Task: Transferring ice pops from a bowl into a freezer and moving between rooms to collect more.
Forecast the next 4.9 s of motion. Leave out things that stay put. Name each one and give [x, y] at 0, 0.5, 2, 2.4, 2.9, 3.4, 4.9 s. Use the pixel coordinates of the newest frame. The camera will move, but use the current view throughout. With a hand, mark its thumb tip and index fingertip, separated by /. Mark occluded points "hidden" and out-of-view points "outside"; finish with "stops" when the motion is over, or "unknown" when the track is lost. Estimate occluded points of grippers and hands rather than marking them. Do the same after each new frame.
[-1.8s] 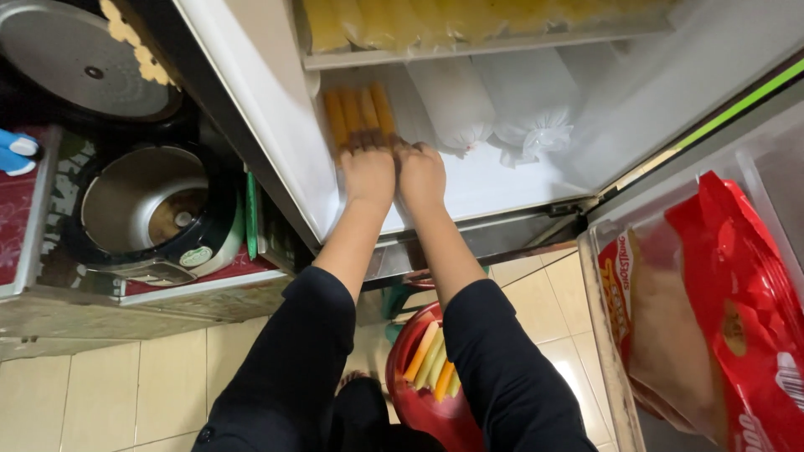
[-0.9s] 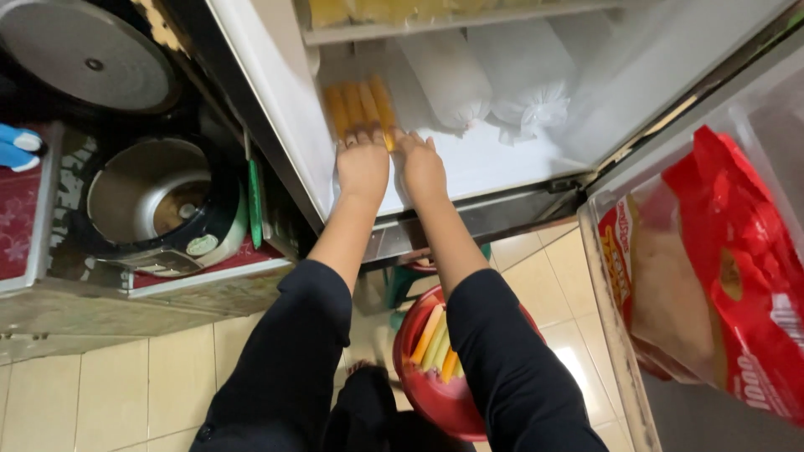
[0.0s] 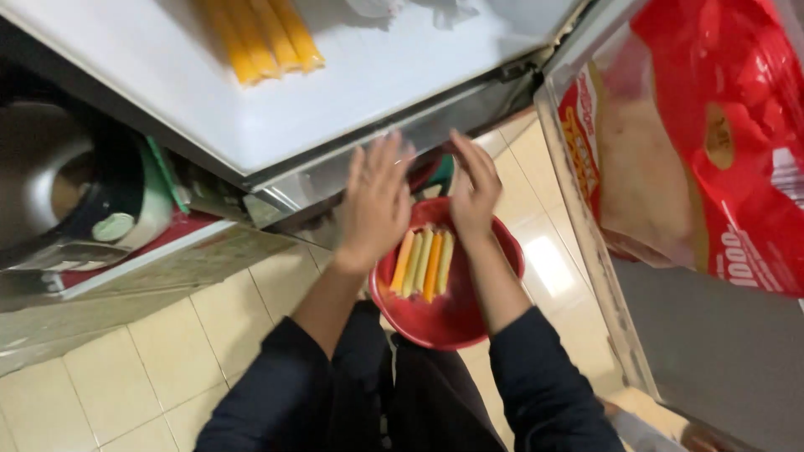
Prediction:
orange ice pop: [432, 266] [434, 261] [322, 43] outside outside [304, 12] [304, 12]
pale green ice pop: [445, 261] [444, 258] [347, 44] outside outside outside hidden
pair of orange ice pops: hidden hidden [424, 277] [424, 277] [424, 277] [424, 277] [452, 263]
left hand: [402, 184]/[412, 145] [431, 302]/[433, 274] [335, 81]/[315, 50] [331, 45]/[316, 40] [325, 48]/[310, 7] [318, 57]/[296, 16] [449, 286]/[439, 284]
right hand: [459, 164]/[450, 139] [435, 278]/[446, 275] [365, 90]/[369, 54] [333, 47]/[348, 16] [342, 34]/[335, 25] [346, 59]/[330, 25] [441, 290]/[442, 290]

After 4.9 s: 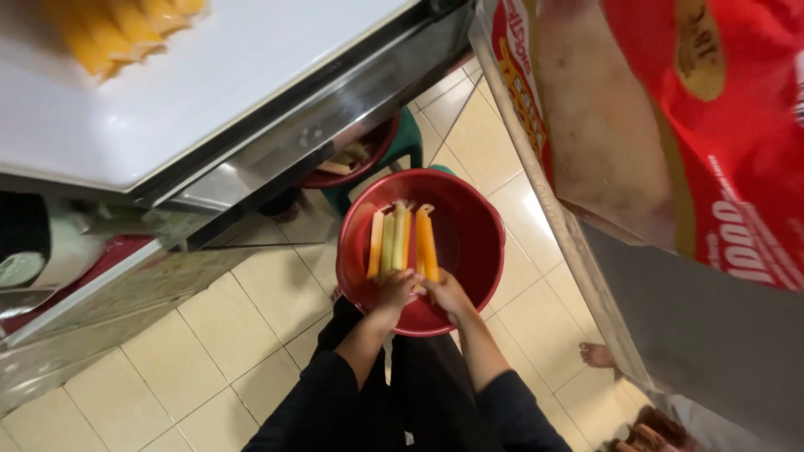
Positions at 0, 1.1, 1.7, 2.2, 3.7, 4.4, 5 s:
pair of orange ice pops: [426, 246] outside outside outside outside stops
orange ice pop: hidden hidden hidden hidden [408, 242] [413, 256] [185, 52]
pale green ice pop: [400, 239] hidden hidden hidden [400, 240] [425, 236] [267, 17]
left hand: [422, 274]/[413, 271] outside/[173, 10] outside [196, 13]/[168, 9] [404, 262]/[392, 255] [413, 289]/[404, 257] [218, 144]/[152, 99]
right hand: [415, 278]/[417, 277] outside [182, 1]/outside [200, 10]/outside [388, 259]/[402, 265] [410, 278]/[409, 269] [276, 96]/[275, 28]

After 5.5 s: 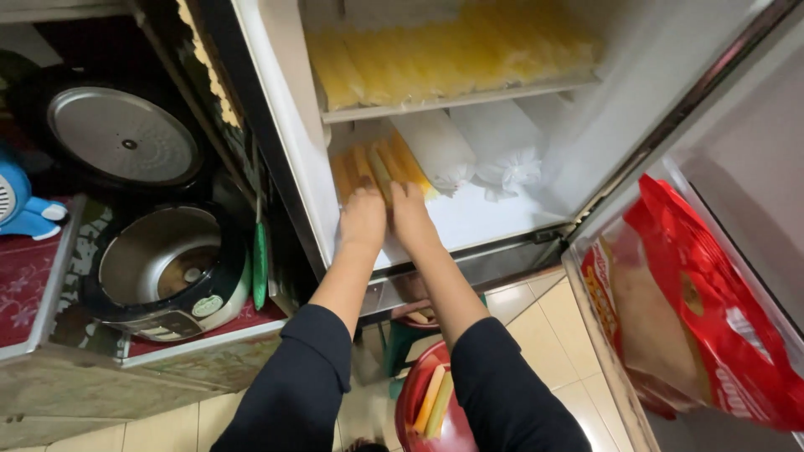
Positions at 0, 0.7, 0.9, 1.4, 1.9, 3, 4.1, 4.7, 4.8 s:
orange ice pop: [363, 169] [368, 174] [367, 186] [367, 186] [367, 186] hidden hidden hidden hidden
orange and green ice pop pair: hidden hidden hidden hidden [450, 397] [374, 198] [360, 172] stops
peach and green ice pop pair: [435, 401] [435, 401] [435, 401] [435, 401] [465, 409] [410, 196] [382, 164] stops
left hand: [371, 198]/[371, 198] [389, 218]/[390, 190] [424, 264]/[434, 240] [450, 434]/[420, 409] outside [394, 231]/[385, 219] [365, 215]/[367, 222] [396, 234]/[395, 242] [390, 226]/[389, 230]
right hand: [391, 191]/[392, 184] [402, 227]/[400, 206] [479, 309]/[479, 308] [446, 428]/[446, 433] [446, 433]/[447, 434] [403, 229]/[408, 230] [383, 182]/[391, 175] [388, 173]/[394, 165] [390, 179]/[397, 166]

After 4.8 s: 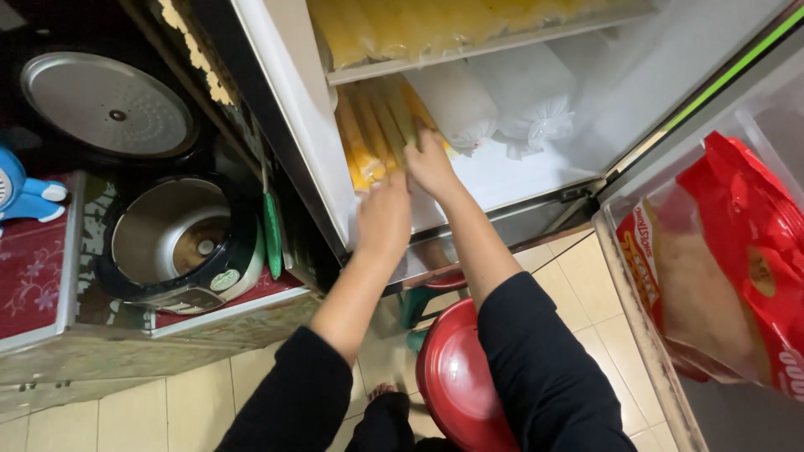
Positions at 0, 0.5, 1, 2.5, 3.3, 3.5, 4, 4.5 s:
red plastic basin: [477, 374] [477, 374] [477, 374] [499, 374] [533, 425] [532, 436] outside outside
freezer door: [722, 270] [722, 270] [722, 270] [722, 270] outside outside outside [732, 236]
left hand: [404, 189]/[402, 194] [384, 163]/[388, 169] [393, 165]/[397, 167] [458, 393]/[438, 338] [468, 438]/[467, 362] [462, 444]/[463, 367] outside/[414, 387] outside/[286, 396]
right hand: [401, 137]/[408, 121] [393, 134]/[392, 141] [404, 154]/[396, 144] [566, 417]/[593, 376] [639, 447]/[660, 440] outside outside outside

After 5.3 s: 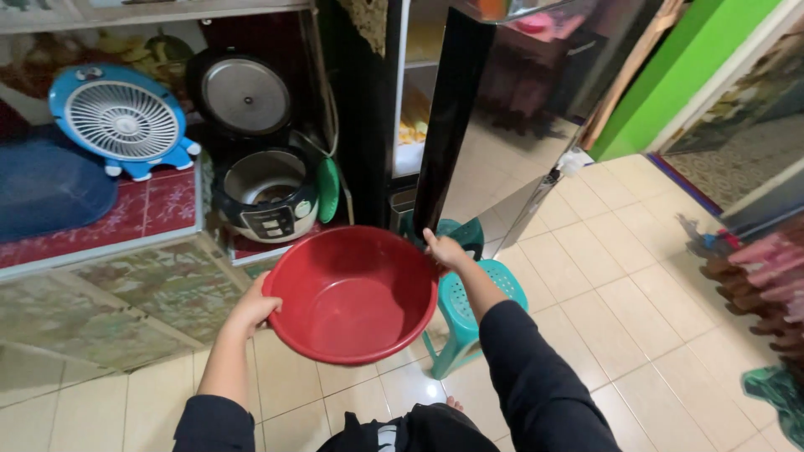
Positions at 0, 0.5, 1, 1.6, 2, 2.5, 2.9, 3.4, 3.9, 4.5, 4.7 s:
red plastic basin: [352, 295] [354, 257] [426, 256] [636, 289] [694, 279] [726, 184] [749, 155] [795, 129] [742, 95] [676, 56] [660, 49]
freezer door: [528, 107] [521, 89] [481, 112] [481, 112] [481, 112] [481, 112] hidden hidden hidden hidden hidden
left hand: [288, 309]/[282, 274] [289, 281]/[277, 248] [359, 250]/[353, 219] [573, 234]/[569, 214] [645, 224]/[640, 208] [692, 139]/[682, 128] [715, 118]/[705, 109] [766, 99]/[751, 91] [719, 66]/[704, 62] [647, 43]/[638, 30] [628, 40]/[621, 27]
right hand: [422, 227]/[425, 249] [413, 195]/[426, 174] [498, 234]/[500, 215] [743, 320]/[754, 302] [796, 309]/outside [803, 207]/outside outside outside [778, 95]/[781, 86] [711, 54]/[709, 44] [694, 43]/[691, 34]

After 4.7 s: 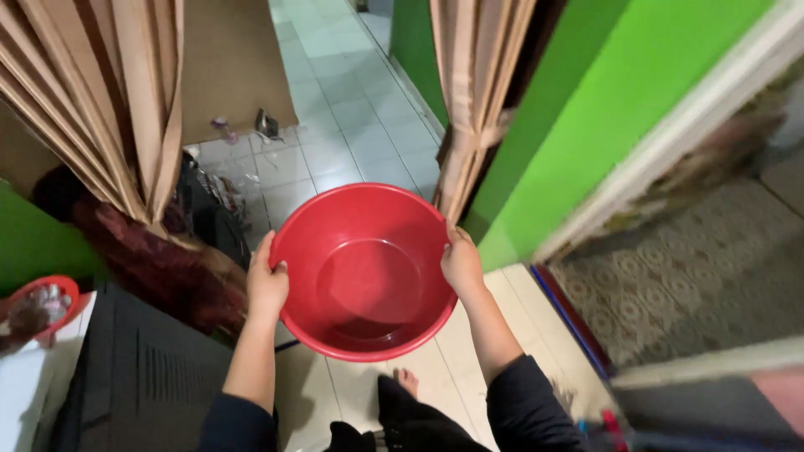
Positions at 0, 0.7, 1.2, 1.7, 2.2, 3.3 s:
red plastic basin: [364, 271] [348, 171] [322, 85] [335, 43] [359, 16] outside
left hand: [282, 265]/[271, 234] [276, 175]/[262, 152] [260, 73]/[250, 56] [282, 38]/[274, 18] [312, 13]/outside outside
right hand: [447, 247]/[447, 222] [411, 136]/[406, 119] [381, 66]/[381, 52] [386, 29]/[385, 15] outside outside

